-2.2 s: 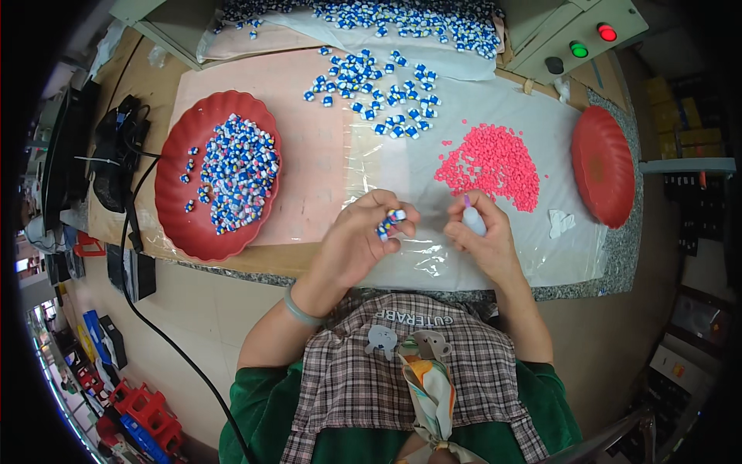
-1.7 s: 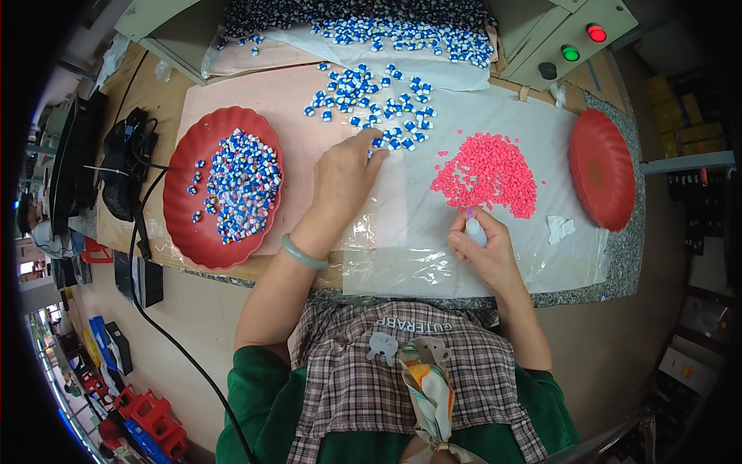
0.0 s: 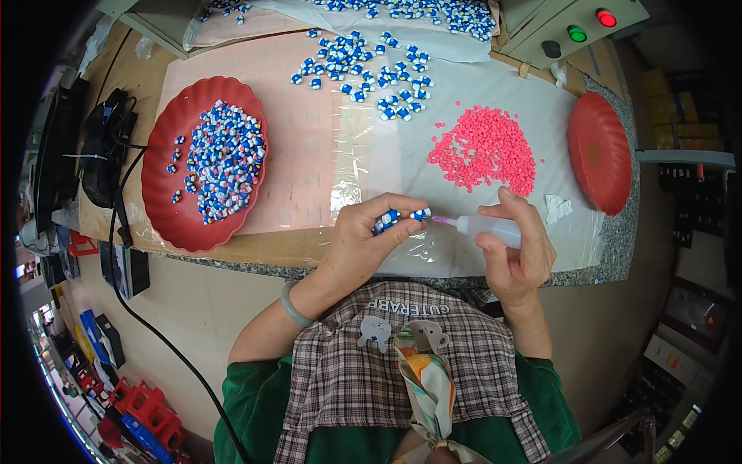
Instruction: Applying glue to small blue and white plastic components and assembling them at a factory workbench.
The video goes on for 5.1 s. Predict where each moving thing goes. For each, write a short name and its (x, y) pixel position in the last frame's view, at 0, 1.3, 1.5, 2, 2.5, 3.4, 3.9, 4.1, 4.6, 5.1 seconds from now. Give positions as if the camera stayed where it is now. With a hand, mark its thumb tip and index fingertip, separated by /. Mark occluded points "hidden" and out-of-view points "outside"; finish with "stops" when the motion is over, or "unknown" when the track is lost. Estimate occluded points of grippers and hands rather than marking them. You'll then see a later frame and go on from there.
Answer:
small glue bottle with purple nozzle: (487, 229) (484, 201) (482, 198) (485, 210) (461, 224) (467, 210) (476, 208) stops
bunch of blue and white plastic components: (392, 218) (388, 217) (388, 218) (400, 224) (405, 228) (403, 222) (365, 127) (371, 137) (386, 165) (394, 214)
left hand: (414, 226)/(420, 208) (406, 222)/(414, 206) (406, 223)/(413, 207) (416, 227)/(423, 211) (422, 230)/(430, 214) (417, 222)/(427, 207) (382, 125)/(380, 113) (395, 121)/(386, 108) (396, 143)/(413, 147) (404, 184)/(421, 193)
right hand: (474, 234)/(505, 188) (477, 197)/(481, 186) (475, 195)/(478, 183) (458, 217)/(460, 215) (437, 227)/(440, 218) (437, 217)/(448, 198) (449, 211)/(456, 207) (450, 212)/(456, 209) (451, 211)/(456, 211) (459, 210)/(462, 195)

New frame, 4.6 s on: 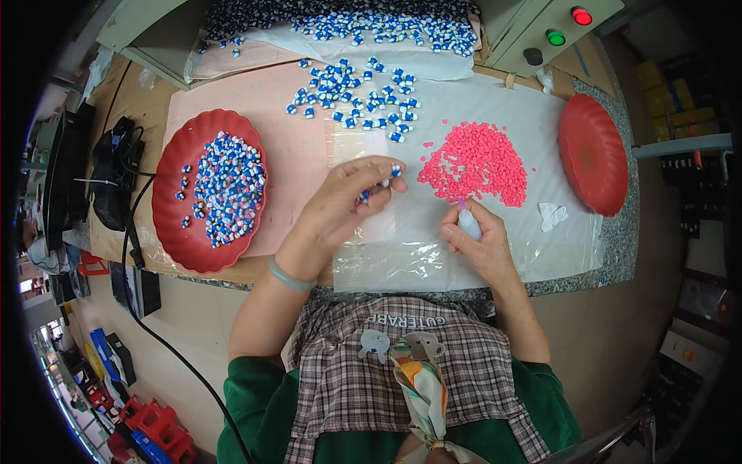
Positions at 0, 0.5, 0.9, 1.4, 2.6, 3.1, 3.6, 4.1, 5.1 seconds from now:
small glue bottle with purple nozzle: (468, 223) (467, 221) (492, 215) (495, 226) (496, 231) (498, 209) (490, 204) (485, 201) (457, 226)
bunch of blue and white plastic components: (377, 187) (387, 233) (390, 227) (391, 230) (394, 232) (389, 231) (390, 232) (391, 232) (406, 241)
left hand: (385, 166)/(402, 169) (393, 204)/(411, 211) (404, 221)/(419, 220) (409, 231)/(419, 219) (412, 236)/(418, 219) (406, 236)/(411, 219) (408, 236)/(412, 219) (409, 236)/(414, 219) (418, 243)/(424, 224)
right hand: (442, 227)/(448, 226) (449, 225)/(452, 211) (483, 215)/(487, 194) (498, 224)/(507, 185) (481, 233)/(504, 202) (483, 206)/(491, 196) (481, 201)/(484, 191) (478, 199)/(482, 190) (429, 234)/(430, 231)

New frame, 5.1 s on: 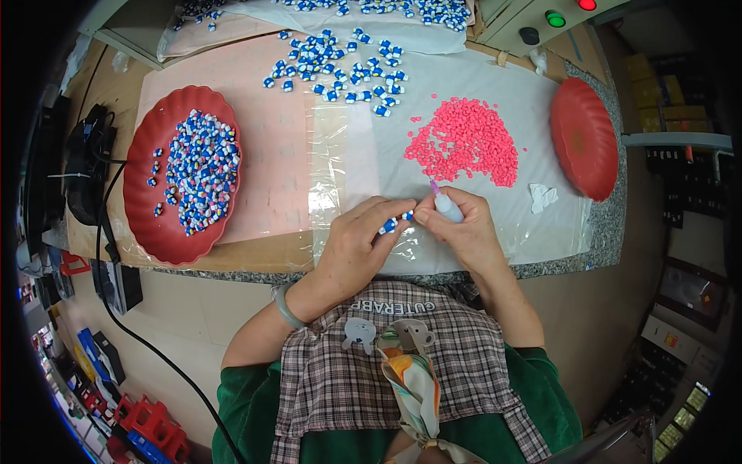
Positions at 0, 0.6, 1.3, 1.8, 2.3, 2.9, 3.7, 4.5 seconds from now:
small glue bottle with purple nozzle: (446, 206) (464, 201) (486, 201) (501, 199) (488, 226) (475, 232) (504, 188) (484, 181)
bunch of blue and white plastic components: (393, 223) (357, 197) (368, 118) (374, 207) (385, 223) (388, 226) (379, 221) (379, 223)
left hand: (405, 224)/(412, 204) (360, 155)/(379, 172) (381, 120)/(381, 107) (395, 212)/(403, 193) (404, 226)/(408, 209) (404, 229)/(407, 211) (395, 224)/(401, 205) (396, 226)/(402, 208)
right hand: (417, 215)/(417, 211) (434, 199)/(437, 194) (467, 198)/(470, 192) (499, 198)/(502, 174) (485, 229)/(502, 181) (459, 238)/(485, 193) (487, 192)/(500, 174) (474, 178)/(479, 173)

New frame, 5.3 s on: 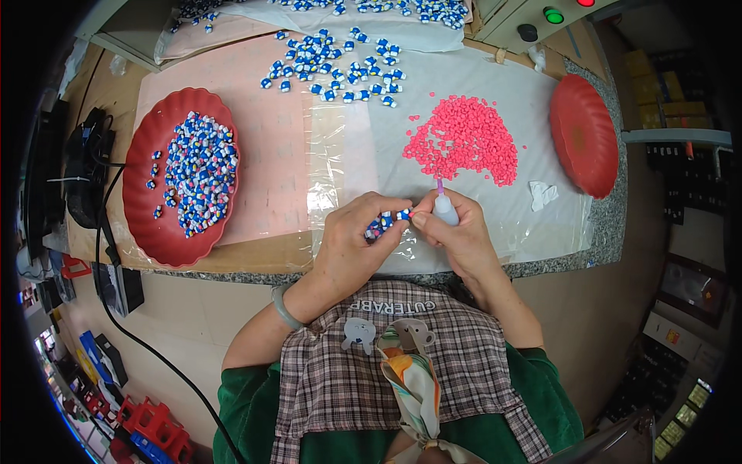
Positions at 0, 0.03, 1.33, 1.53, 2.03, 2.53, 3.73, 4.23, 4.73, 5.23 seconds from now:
small glue bottle with purple nozzle: (445, 209) (445, 209) (447, 212) (458, 208) (467, 211) (466, 203) (482, 222) (477, 223) (501, 188) (475, 182)
bunch of blue and white plastic components: (384, 223) (384, 223) (386, 223) (232, 179) hidden hidden hidden hidden hidden hidden
blue and white plastic component: hidden hidden hidden hidden hidden (373, 145) (404, 210) (405, 210) (394, 209) (392, 208)
left hand: (401, 225)/(404, 204) (401, 225)/(404, 204) (395, 224)/(401, 205) (239, 170)/(236, 150) (339, 115)/(346, 101) (361, 148)/(373, 135) (400, 219)/(402, 202) (400, 220)/(402, 200) (391, 218)/(393, 203) (387, 218)/(389, 200)
right hand: (416, 216)/(417, 215) (416, 216)/(417, 215) (412, 216)/(421, 214) (426, 211)/(432, 207) (435, 211)/(442, 207) (461, 208)/(461, 195) (470, 226)/(498, 182) (460, 229)/(490, 183) (481, 192)/(491, 174) (468, 180)/(469, 168)

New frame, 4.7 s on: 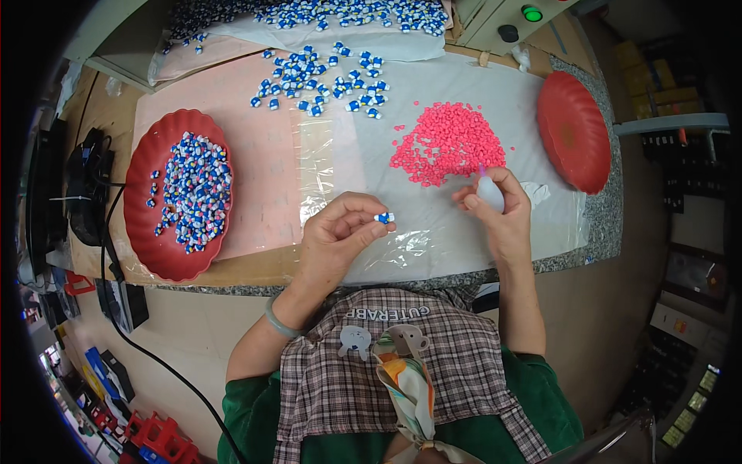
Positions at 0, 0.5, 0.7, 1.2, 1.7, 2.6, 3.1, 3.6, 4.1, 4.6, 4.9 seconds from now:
small glue bottle with purple nozzle: (489, 191) (464, 187) (464, 186) (470, 200) (454, 220) (439, 223) (435, 236) (434, 216) (454, 203) (461, 205) (463, 198)
blue and white plastic component: (384, 218) (381, 217) (382, 217) (395, 228) (398, 227) (394, 229) (398, 231) (395, 232) (380, 224) (363, 215) (352, 209)
blue and white plastic component: (373, 113) (373, 113) (373, 113) (373, 113) (373, 113) (373, 113) (373, 113) (373, 113) (374, 116) (371, 140) (379, 182)
left hand: (381, 227)/(382, 212) (378, 228)/(379, 210) (378, 227)/(378, 210) (391, 233)/(399, 214) (395, 235)/(404, 217) (393, 235)/(396, 221) (393, 235)/(397, 223) (392, 238)/(396, 225) (368, 128)/(373, 114) (372, 146)/(369, 139) (370, 181)/(382, 176)
right hand: (469, 197)/(479, 178) (457, 185)/(457, 173) (455, 186)/(456, 172) (444, 200)/(448, 195) (419, 232)/(421, 225) (406, 228)/(419, 220) (407, 232)/(419, 226) (407, 225)/(418, 207) (424, 210)/(431, 200) (438, 207)/(441, 191) (466, 193)/(456, 176)

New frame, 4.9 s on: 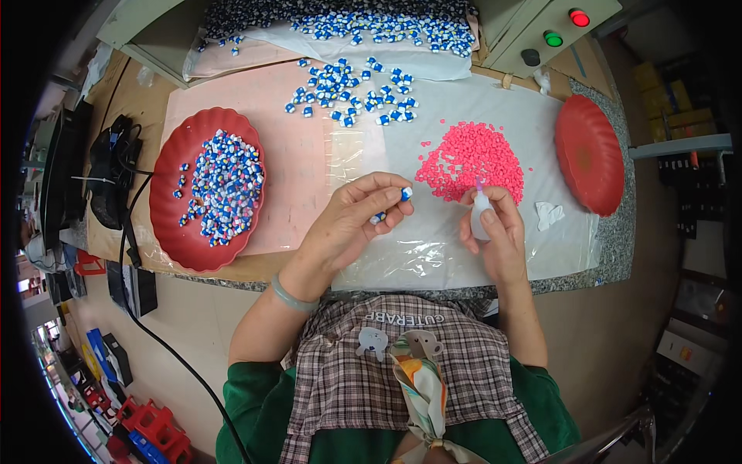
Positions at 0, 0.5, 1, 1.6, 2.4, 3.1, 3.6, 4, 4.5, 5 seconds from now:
small glue bottle with purple nozzle: (481, 213) (488, 212) (497, 221) (485, 240) (480, 239) (481, 209) (470, 210) (492, 214) (471, 232) (455, 240)
blue and white plastic component: (378, 217) (379, 237) (380, 239) (381, 241) (381, 240) (373, 242) (374, 241) (376, 240) (385, 246) hidden
blue and white plastic component: (406, 194) (408, 220) (412, 224) (416, 227) (416, 227) (407, 227) (408, 227) (409, 227) (419, 234) (419, 240)
left hand: (396, 192)/(407, 188) (394, 214)/(407, 206) (411, 231)/(417, 215) (413, 236)/(417, 219) (412, 232)/(416, 219) (402, 234)/(405, 222) (403, 233)/(407, 221) (405, 234)/(407, 220) (415, 243)/(417, 228) (417, 246)/(422, 231)
right hand: (485, 209)/(476, 193) (491, 210)/(482, 196) (503, 220)/(510, 181) (477, 243)/(498, 203) (466, 241)/(489, 203) (469, 207)/(475, 196) (468, 211)/(466, 198) (467, 214)/(470, 212) (441, 238)/(440, 230) (428, 242)/(435, 226)

